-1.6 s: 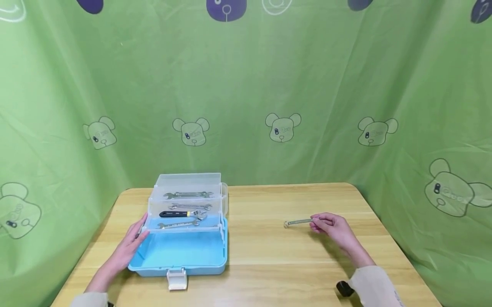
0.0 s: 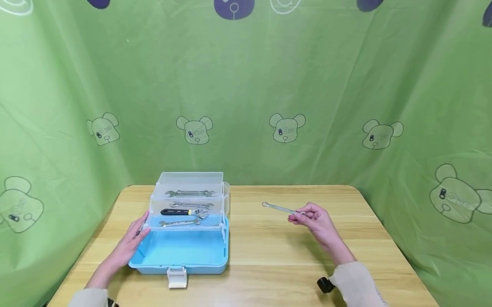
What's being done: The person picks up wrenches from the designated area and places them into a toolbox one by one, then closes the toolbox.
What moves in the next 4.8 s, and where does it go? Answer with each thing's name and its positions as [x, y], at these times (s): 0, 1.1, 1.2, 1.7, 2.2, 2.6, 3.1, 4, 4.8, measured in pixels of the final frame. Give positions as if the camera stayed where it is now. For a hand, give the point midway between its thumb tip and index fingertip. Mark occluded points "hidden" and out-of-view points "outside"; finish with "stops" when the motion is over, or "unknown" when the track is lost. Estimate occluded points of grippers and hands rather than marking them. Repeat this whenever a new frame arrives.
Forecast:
small silver combination wrench: [282, 209] [247, 191] [243, 186] [222, 180] [214, 181] [212, 180] [209, 179] [205, 179] [202, 180]
right hand: [307, 213] [270, 191] [265, 188] [244, 178] [233, 178] [231, 179] stops

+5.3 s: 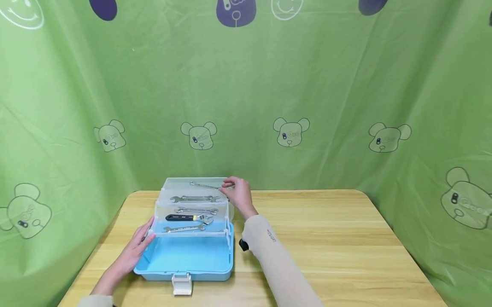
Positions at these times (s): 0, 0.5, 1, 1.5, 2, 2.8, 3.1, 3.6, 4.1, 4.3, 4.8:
right hand: [234, 185] [244, 183] [245, 195] [246, 197] [244, 200] [244, 200] [244, 198] [244, 191] [244, 189] [244, 187] [245, 178]

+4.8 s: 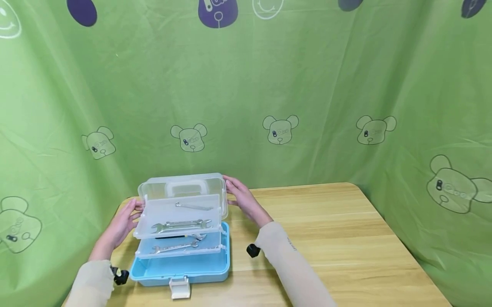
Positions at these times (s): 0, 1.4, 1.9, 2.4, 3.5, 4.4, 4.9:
blue toolbox with translucent lid: [181, 236] [181, 240] [180, 244] [180, 246] [180, 249] [182, 242] [185, 235]
left hand: [155, 202] [148, 211] unknown
right hand: [238, 178] [235, 192] [234, 205] [234, 216] [236, 235] [237, 229] [238, 222]

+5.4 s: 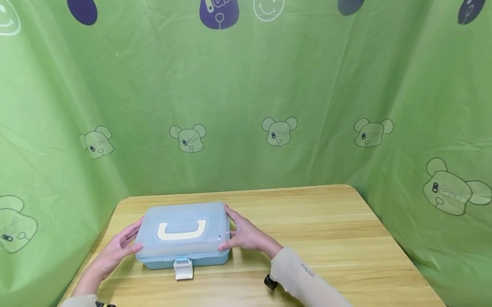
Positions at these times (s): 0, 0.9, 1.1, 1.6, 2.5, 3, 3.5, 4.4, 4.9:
blue toolbox with translucent lid: [184, 236] [184, 226] stops
left hand: [156, 229] [170, 220] [184, 220] stops

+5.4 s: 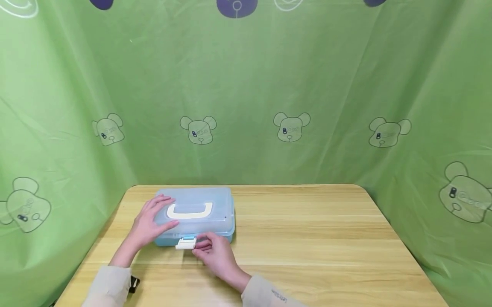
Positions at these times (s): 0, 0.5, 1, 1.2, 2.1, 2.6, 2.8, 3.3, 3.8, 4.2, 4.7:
right hand: [207, 244] [205, 234] [204, 228] [204, 227] [204, 223] [209, 215] [209, 214] [211, 217] [210, 220] [210, 223] unknown

